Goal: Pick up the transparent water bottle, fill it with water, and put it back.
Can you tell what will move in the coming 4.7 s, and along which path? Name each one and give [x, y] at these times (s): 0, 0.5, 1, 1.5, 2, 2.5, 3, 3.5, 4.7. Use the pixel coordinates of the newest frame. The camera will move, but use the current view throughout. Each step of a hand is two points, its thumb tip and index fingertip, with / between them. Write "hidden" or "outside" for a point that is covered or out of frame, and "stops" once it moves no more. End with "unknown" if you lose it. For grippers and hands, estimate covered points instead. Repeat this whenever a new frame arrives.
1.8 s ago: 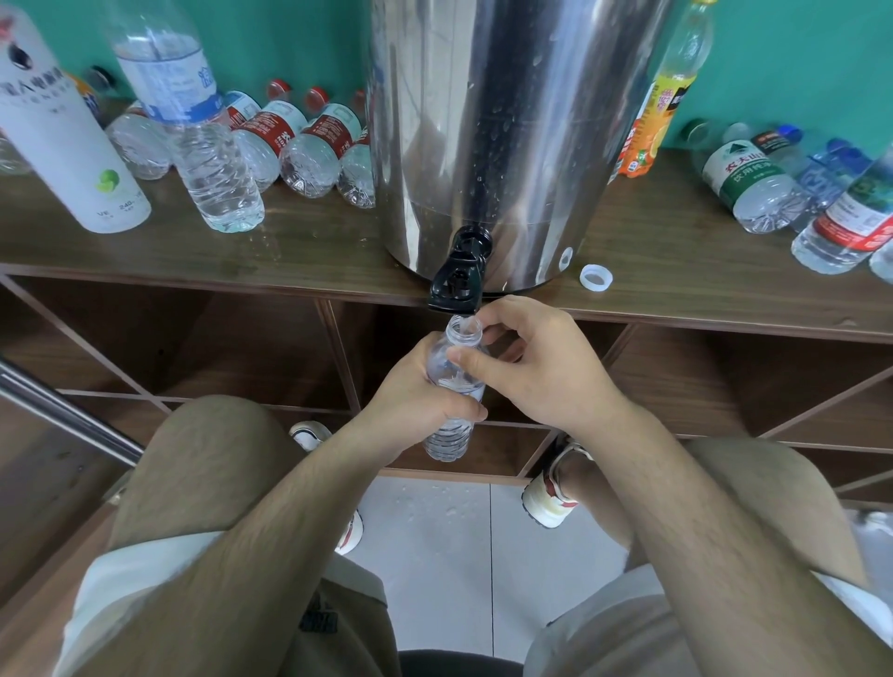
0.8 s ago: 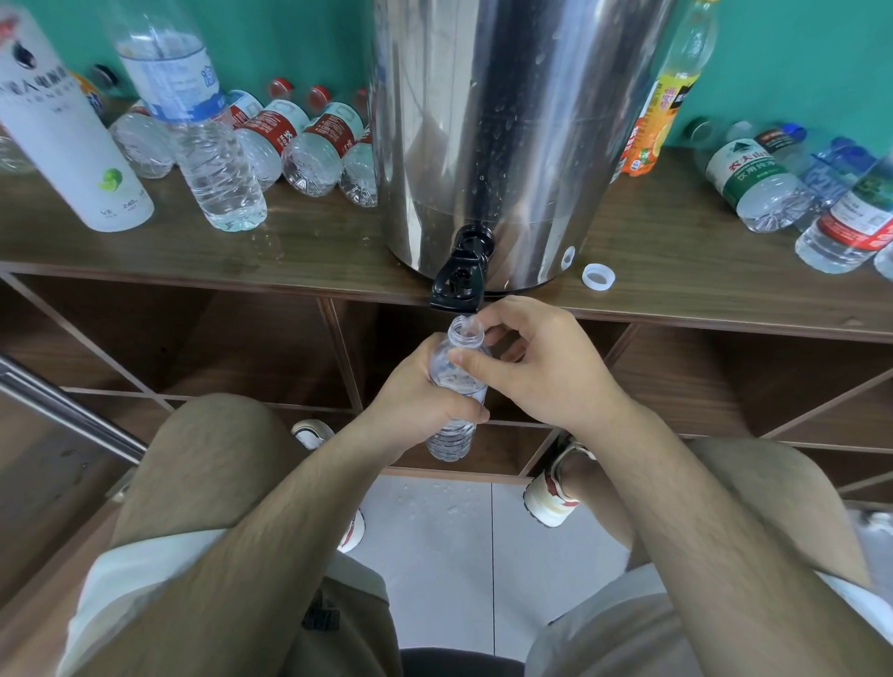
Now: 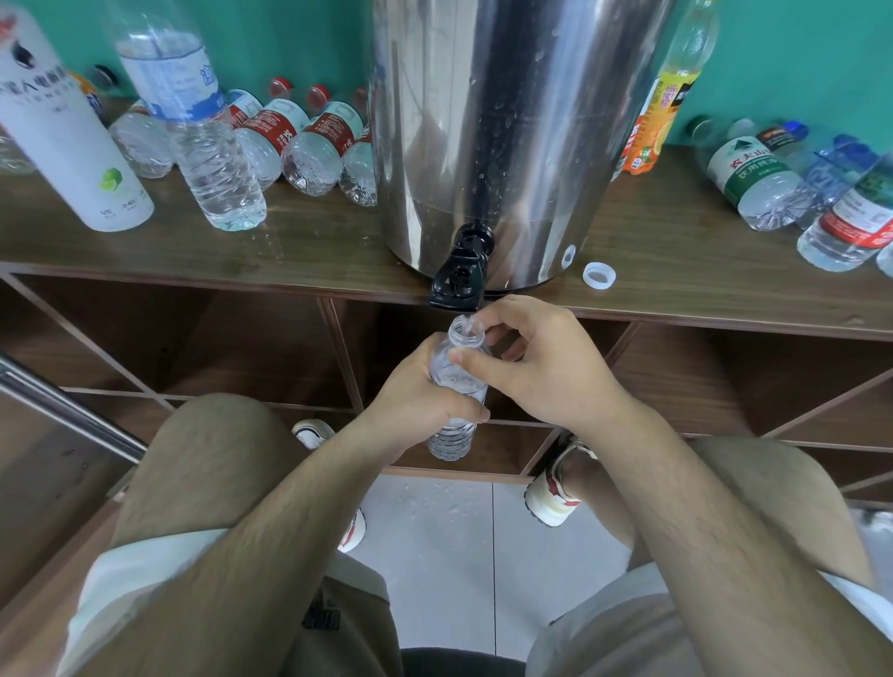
right hand: [456, 349]/[465, 335] [456, 349]/[463, 333] [453, 349]/[463, 334] [456, 349]/[463, 334] [454, 350]/[463, 337] [455, 350]/[461, 337] [451, 351]/[462, 336] [452, 352]/[461, 338] [464, 303]/[456, 254]

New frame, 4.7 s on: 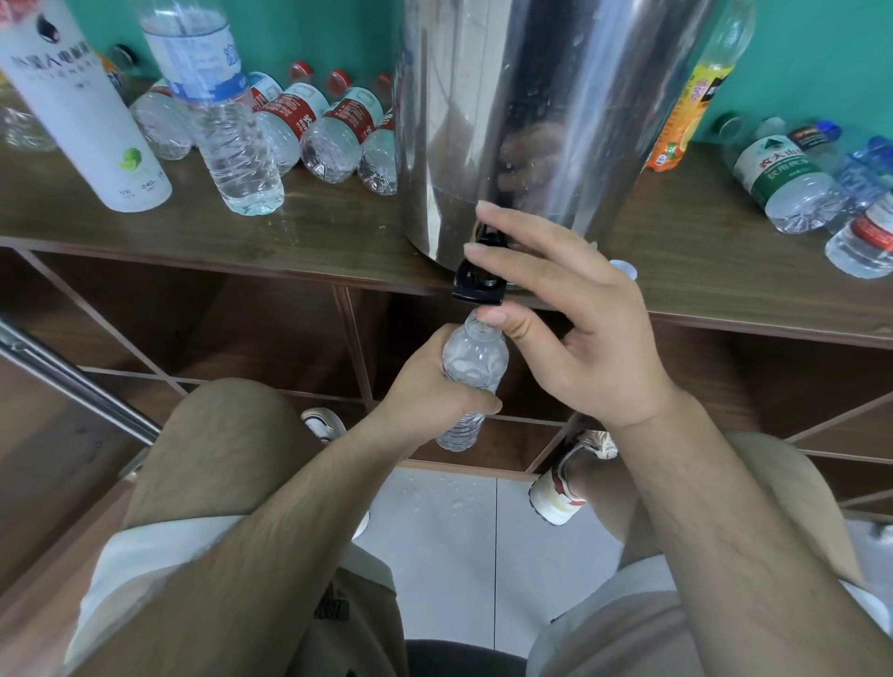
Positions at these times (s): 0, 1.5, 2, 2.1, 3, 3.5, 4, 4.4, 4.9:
clear water bottle with blue and white label: [470, 382] [470, 374] [468, 376] [469, 377] [470, 399] [470, 413] [468, 417] [468, 417] [582, 373]
white bottle cap: [624, 269] [624, 269] [624, 269] [619, 276] [519, 353] [515, 355] [511, 357] [512, 356] [745, 265]
black dispenser tap lever: [480, 279] [493, 205] stops
left hand: [494, 407]/[478, 340] [500, 404]/[479, 337] [493, 406]/[479, 341] [496, 407]/[479, 340] [491, 426]/[477, 360] [492, 443]/[492, 380] [493, 444]/[489, 381] [494, 440]/[488, 386] [628, 396]/[616, 336]
right hand: [486, 297]/[480, 246] [519, 214]/[506, 219] [596, 290]/[624, 255] [608, 290]/[619, 260] [522, 366]/[499, 334] [503, 347]/[538, 363] [499, 354]/[519, 357] [484, 351]/[534, 366] [649, 263]/[705, 299]

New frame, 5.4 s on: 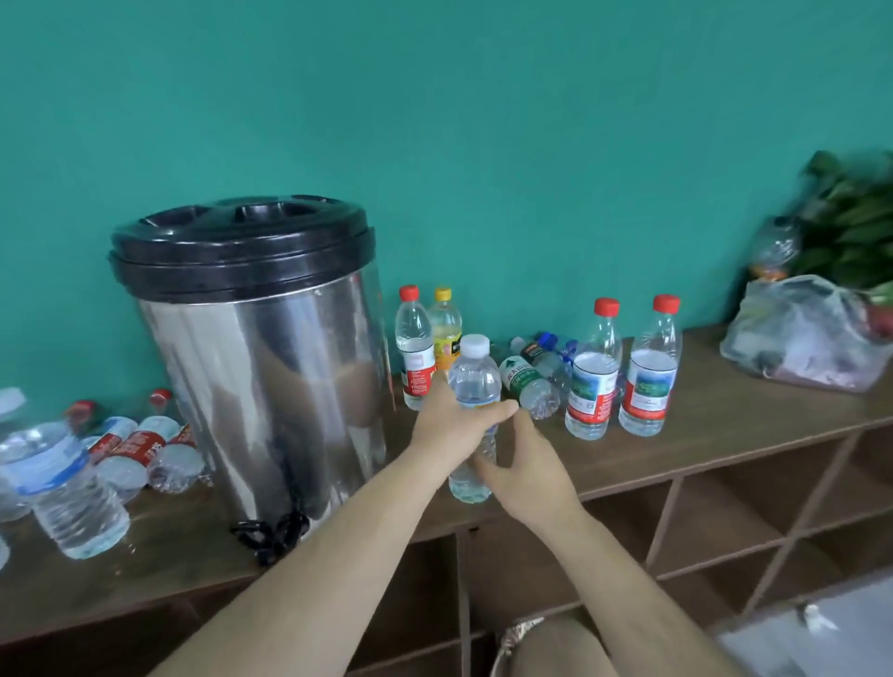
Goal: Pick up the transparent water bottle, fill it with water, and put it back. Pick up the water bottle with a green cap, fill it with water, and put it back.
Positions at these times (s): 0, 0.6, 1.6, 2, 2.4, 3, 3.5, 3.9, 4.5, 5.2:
clear water bottle with blue and white label: [474, 419] [478, 355] [473, 342] stops
white bottle cap: [474, 345] [477, 305] [473, 291] stops
water bottle with green label: [523, 380] [523, 380] [514, 371] [523, 431] [460, 562] [276, 653] [282, 653] [307, 663] [319, 640] [324, 639]
green bottle cap: hidden hidden hidden [505, 389] [501, 461] [370, 620] [360, 583] [436, 495] [425, 504] [412, 517]
black dispenser tap lever: [255, 536] [255, 536] [255, 536] [255, 536] [255, 536] [255, 536] [255, 536] [255, 536] [255, 536] [271, 564]
left hand: [516, 404]/[490, 379] [488, 371]/[469, 359] [509, 378]/[509, 369] [522, 410]/[501, 392] [485, 598]/[465, 506] outside/[304, 613] [319, 676]/[306, 606] [336, 661]/[310, 607] [339, 649]/[313, 592] [340, 645]/[320, 586]
right hand: [469, 453]/[492, 415] [486, 384]/[491, 378] [521, 425]/[521, 377] [514, 469]/[542, 435] [507, 531]/[521, 504] [349, 589]/[378, 656] [361, 608]/[340, 582] [421, 506]/[435, 494] [322, 558]/[303, 521] [296, 574]/[262, 568]

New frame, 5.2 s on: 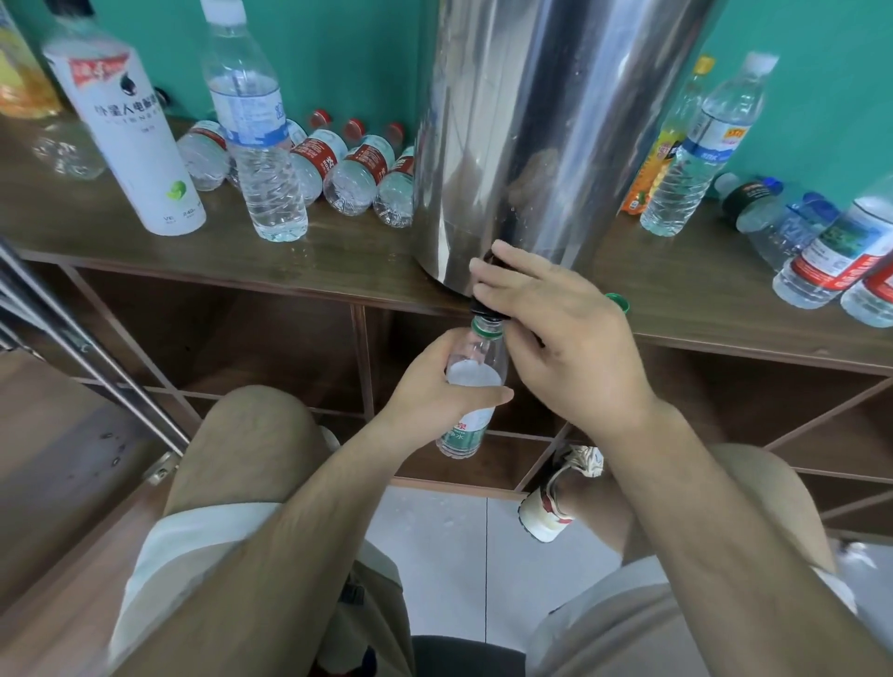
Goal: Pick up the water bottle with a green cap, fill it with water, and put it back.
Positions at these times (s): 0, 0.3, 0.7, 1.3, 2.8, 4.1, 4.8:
left hand: [511, 392]/[491, 340] [509, 392]/[493, 343] [501, 407]/[485, 353] [501, 411]/[481, 358] stops
right hand: [519, 304]/[485, 286] [517, 349]/[527, 313] [478, 366]/[481, 338] [476, 369]/[476, 347] [478, 367]/[471, 354] stops

